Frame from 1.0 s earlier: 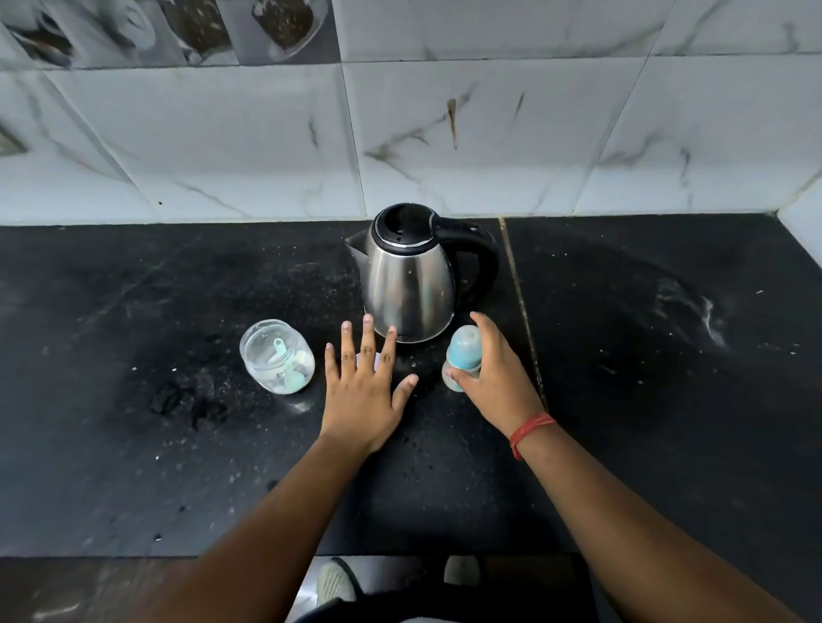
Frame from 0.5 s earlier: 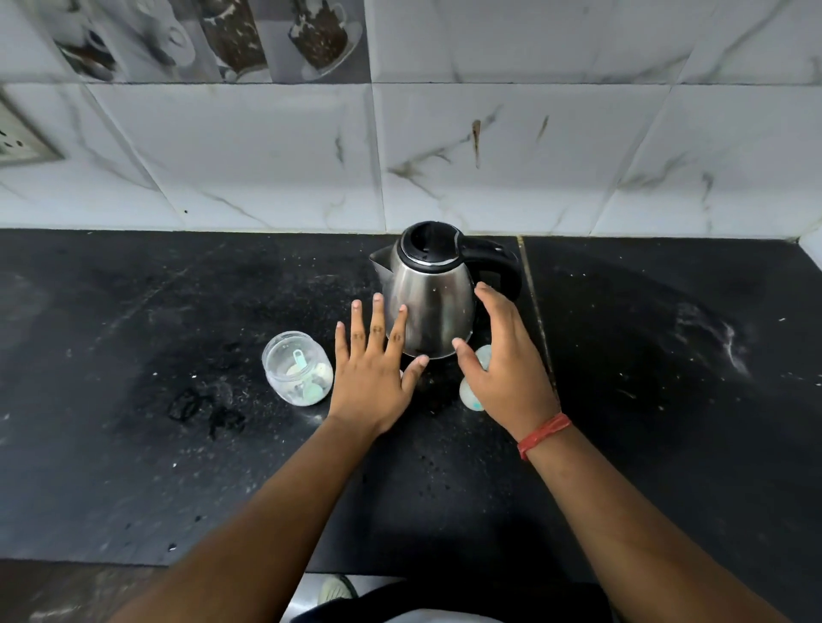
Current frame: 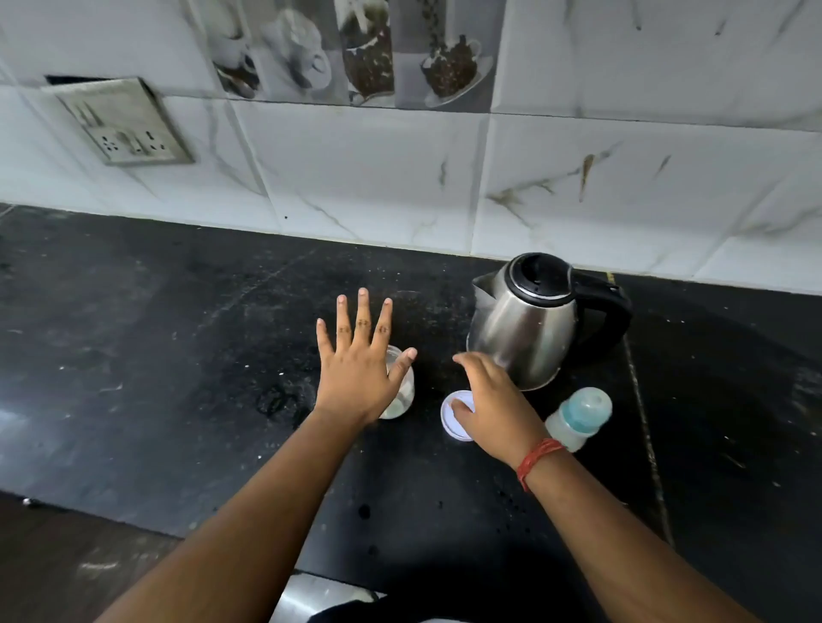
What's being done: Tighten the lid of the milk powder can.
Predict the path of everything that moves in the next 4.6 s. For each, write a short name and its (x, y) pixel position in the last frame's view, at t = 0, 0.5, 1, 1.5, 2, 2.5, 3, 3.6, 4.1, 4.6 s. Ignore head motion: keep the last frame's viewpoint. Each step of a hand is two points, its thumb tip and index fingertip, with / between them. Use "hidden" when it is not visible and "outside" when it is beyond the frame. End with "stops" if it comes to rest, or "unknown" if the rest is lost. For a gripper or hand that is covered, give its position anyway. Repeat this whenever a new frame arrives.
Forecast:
clear milk powder jar: (398, 384) (398, 384) (387, 375) (434, 367) (460, 372) (457, 371) (448, 348) (461, 345) (463, 383) (461, 361)
lavender round jar lid: (459, 415) (448, 414) (458, 401) (479, 348) (483, 356) (484, 347) (472, 329) (489, 329) (485, 353) (482, 339)
left hand: (409, 348)/(383, 301) (405, 386)/(361, 326) (407, 399)/(379, 352) (463, 395)/(428, 335) (493, 394)/(470, 328) (482, 390)/(474, 322) (477, 376)/(460, 307) (495, 373)/(473, 296) (483, 400)/(486, 334) (476, 389)/(486, 328)
right hand: (453, 400)/(456, 358) (441, 427)/(439, 386) (440, 413)/(447, 378) (465, 368)/(501, 353) (477, 385)/(456, 326) (471, 381)/(456, 311) (478, 361)/(471, 289) (485, 358)/(472, 286) (467, 388)/(461, 312) (462, 348)/(481, 306)

